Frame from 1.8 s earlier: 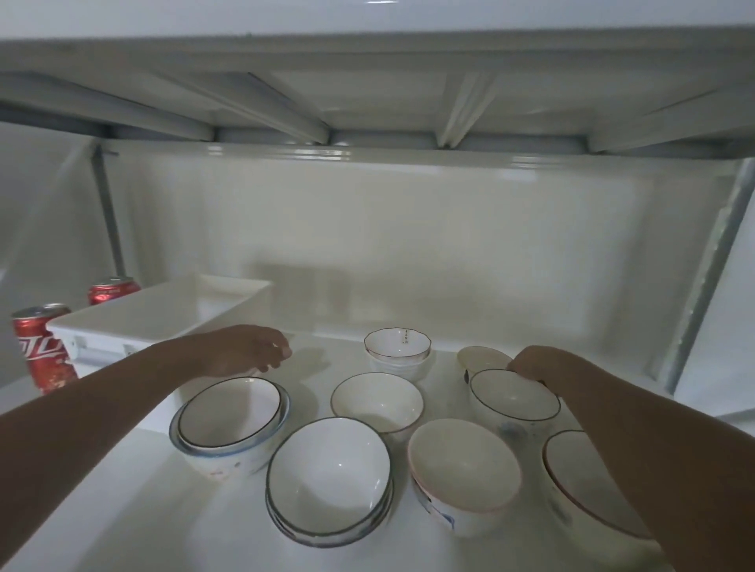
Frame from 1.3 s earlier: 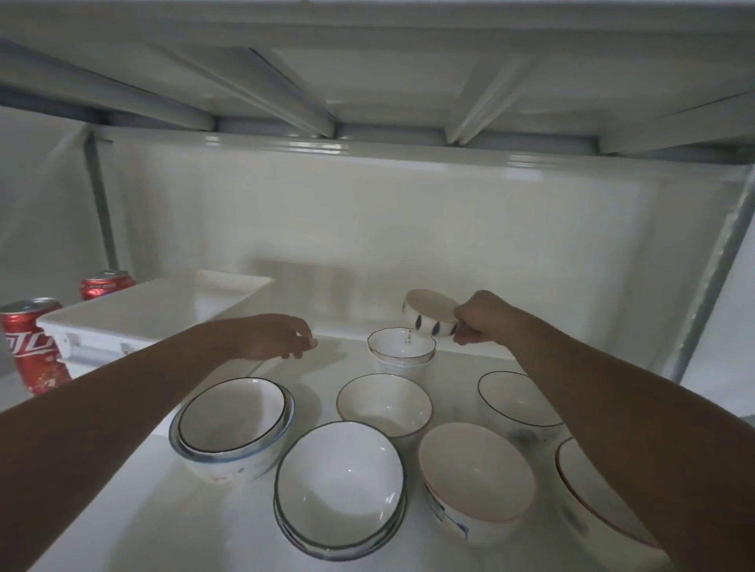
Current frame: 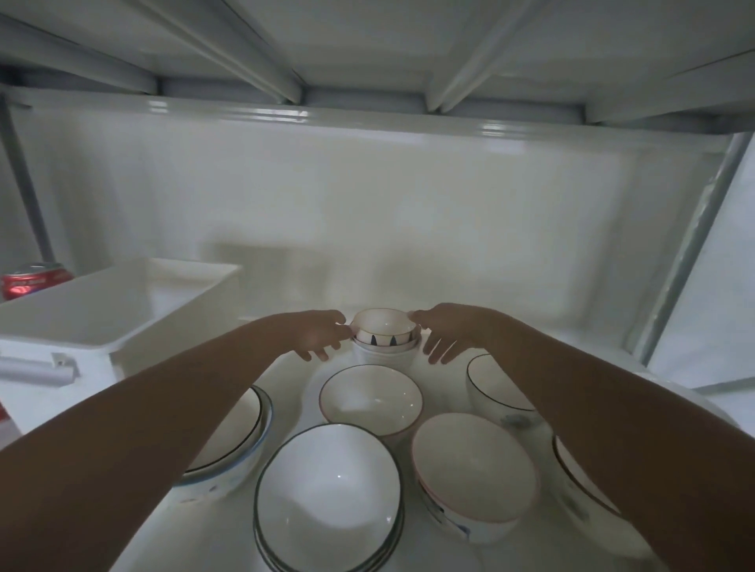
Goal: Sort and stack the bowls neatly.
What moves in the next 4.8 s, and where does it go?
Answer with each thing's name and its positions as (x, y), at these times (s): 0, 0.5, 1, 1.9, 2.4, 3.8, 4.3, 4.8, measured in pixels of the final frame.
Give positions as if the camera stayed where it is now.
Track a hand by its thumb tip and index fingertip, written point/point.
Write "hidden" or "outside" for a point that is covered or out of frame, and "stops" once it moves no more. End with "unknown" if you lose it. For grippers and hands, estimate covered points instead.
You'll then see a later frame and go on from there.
bowl with SUNNY lettering: (370, 402) (370, 402) (376, 396) (492, 358) (491, 372) (500, 373) stops
dark-rimmed bowl with blue flower print: (500, 390) (500, 390) (491, 388) (490, 409) stops
pink-rimmed cartoon bowl: (474, 475) (474, 475) (474, 475) (474, 475) (474, 475) (463, 469) (525, 405) (541, 408)
left hand: (358, 327)/(347, 324) (355, 358)/(335, 373) (340, 377)/(343, 394) (448, 342)/(444, 361) (443, 358)/(448, 366) (439, 428)/(433, 439) (485, 371)/(482, 395) (493, 374)/(493, 398)
right hand: (409, 314)/(421, 332) (511, 367)/(511, 362) (531, 375)/(524, 383) (542, 354)/(539, 368) (536, 368)/(550, 385) (581, 426)/(594, 438) (580, 345)/(580, 396) (589, 364)/(592, 406)

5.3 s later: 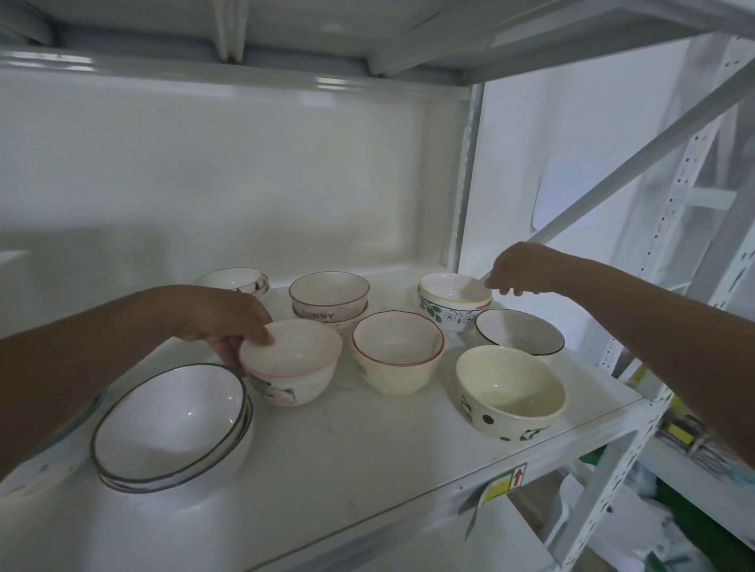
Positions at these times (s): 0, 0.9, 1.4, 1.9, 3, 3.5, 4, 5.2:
white bowl with dark rim: (519, 334) (519, 334) (517, 317) (514, 299) (399, 330) stops
cream panda bowl with black dots: (510, 392) (510, 392) (510, 392) (510, 392) (510, 392) (510, 392) (510, 392) (400, 245)
left hand: (266, 344)/(269, 353) (251, 315)/(245, 325) (283, 324)/(272, 335) (275, 329)/(255, 338) (364, 327)/(347, 341) (361, 322)/(353, 338) (365, 316)/(350, 336) (294, 279)/(285, 293)
right hand: (489, 285)/(501, 293) (485, 309)/(487, 313) unknown

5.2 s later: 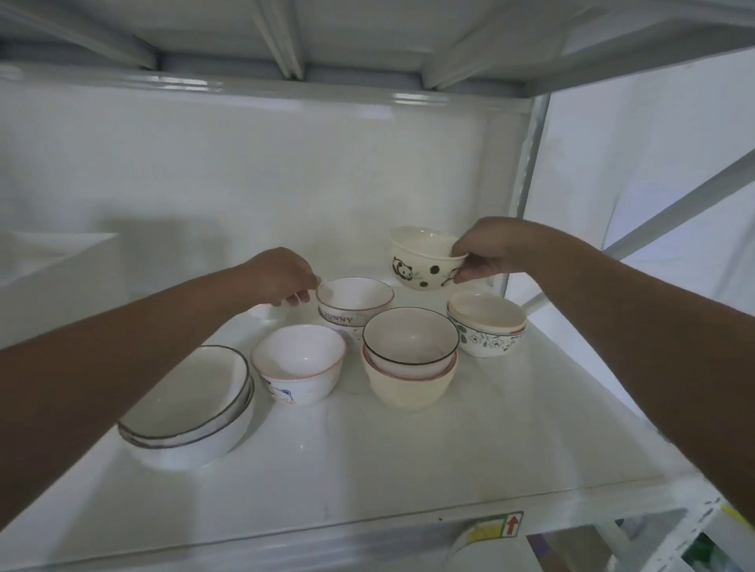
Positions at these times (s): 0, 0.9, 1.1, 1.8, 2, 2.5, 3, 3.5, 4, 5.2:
pink-rimmed cartoon bowl: (300, 362) (300, 362) (300, 362) (300, 362) (300, 362) (300, 362) (301, 363) (299, 361) (295, 351) (432, 246)
cream panda bowl with black dots: (427, 258) (358, 294) (358, 295) (357, 295) (358, 295) (361, 295) stops
stack of bowls with green leaf pattern: (486, 323) (486, 323) (486, 323) (486, 323) (486, 323) (486, 323) (486, 323) (478, 320) (477, 321) (467, 324)
left hand: (320, 281)/(312, 294) (330, 295)/(323, 297) (333, 294)/(326, 292) (330, 288)/(328, 297) (328, 288)/(327, 298) (332, 283)/(330, 297) (297, 347)/(292, 349) (290, 349)/(290, 355) (279, 337)/(277, 349) (398, 237)/(398, 251)
right hand: (457, 258)/(456, 264) (391, 293)/(388, 297) (391, 292)/(385, 293) (395, 295)/(394, 305) (396, 294)/(394, 303) (383, 281)/(391, 297) (503, 295)/(518, 308) (510, 322)/(510, 331) (515, 332)/(505, 336) (485, 203)/(470, 244)

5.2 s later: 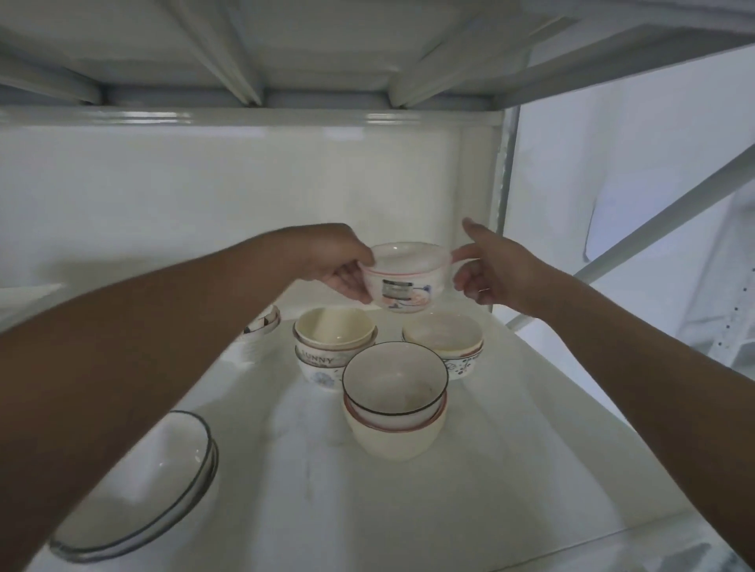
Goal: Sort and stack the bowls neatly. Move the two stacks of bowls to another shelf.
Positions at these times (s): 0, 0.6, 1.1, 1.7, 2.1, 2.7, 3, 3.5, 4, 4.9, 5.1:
pink-rimmed cartoon bowl: (406, 276) (446, 318) (439, 327) (438, 326) (452, 321) stops
bowl stack with blue-rimmed floral bowl: outside outside outside outside outside outside outside (3, 471) (15, 463) (18, 447) (12, 439)
stack of black-rimmed white bowls: (139, 489) (139, 489) (139, 489) (139, 489) (139, 489) (139, 489) (132, 493) (195, 424) (192, 422) (196, 413) (190, 404)
left hand: (370, 267)/(372, 280) (417, 304)/(409, 315) (415, 328)/(402, 322) (419, 300)/(403, 302) (247, 278)/(255, 282) outside/(35, 389) (8, 520)/(37, 391) (19, 520)/outside (15, 520)/(10, 400) (1, 507)/(27, 379) (4, 491)/(34, 373)
right hand: (459, 224)/(447, 268) (489, 304)/(488, 317) (476, 314)/(480, 322) (474, 308)/(480, 326) (382, 261)/(381, 272) (121, 555)/(136, 387) outside/(175, 396) (169, 490)/(234, 392) (166, 491)/(198, 405) (161, 469)/(209, 380) (173, 461)/(199, 373)

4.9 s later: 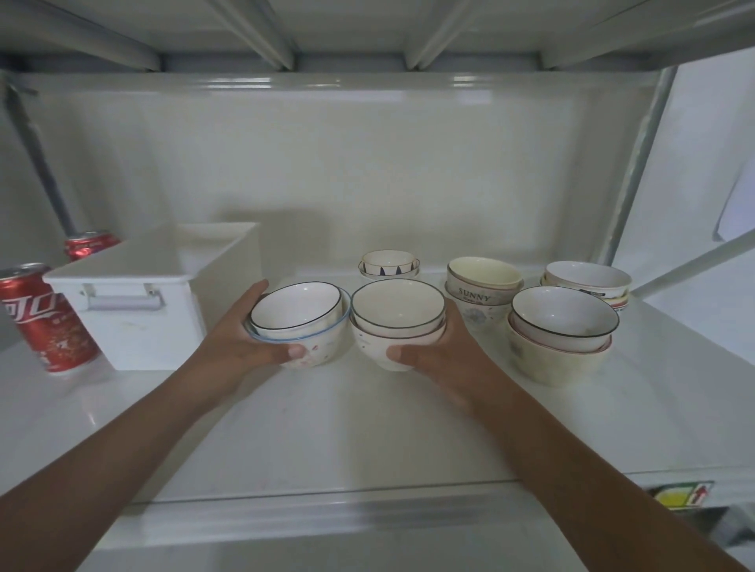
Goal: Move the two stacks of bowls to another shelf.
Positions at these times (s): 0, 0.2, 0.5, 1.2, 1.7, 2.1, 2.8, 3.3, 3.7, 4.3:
bowl stack with blue-rimmed floral bowl: (298, 323) (303, 314) (336, 288) (554, 265) outside outside outside outside outside outside
stack of black-rimmed white bowls: (399, 322) (406, 310) (444, 287) (735, 283) outside outside hidden hidden hidden hidden
left hand: (303, 358)/(275, 283) (303, 348)/(290, 276) (328, 317)/(320, 248) (561, 290)/(528, 214) outside outside outside unknown
right hand: (383, 357)/(397, 301) (396, 350)/(406, 289) (429, 325)/(451, 264) (718, 327)/(733, 256) outside outside unknown

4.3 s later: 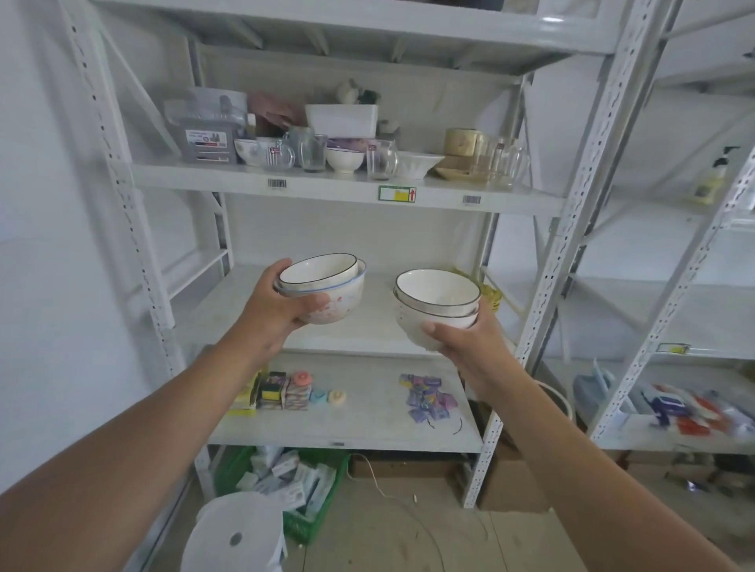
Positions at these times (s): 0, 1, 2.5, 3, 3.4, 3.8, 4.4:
bowl stack with blue-rimmed floral bowl: (321, 287) (325, 244) (295, 282) (296, 289) (295, 290) (295, 290) hidden
stack of black-rimmed white bowls: (436, 307) (392, 260) (335, 287) (333, 293) (333, 294) (333, 294) hidden
left hand: (327, 300)/(306, 263) (333, 249)/(306, 230) (306, 287)/(290, 278) (307, 296)/(288, 286) (292, 288)/(268, 283) (243, 280)/(226, 273) (118, 332)/(93, 328)
right hand: (419, 331)/(442, 291) (381, 268)/(392, 251) (329, 293)/(338, 276) (329, 302)/(339, 283) (330, 284)/(347, 279) (315, 267)/(319, 264) (192, 289)/(188, 291)

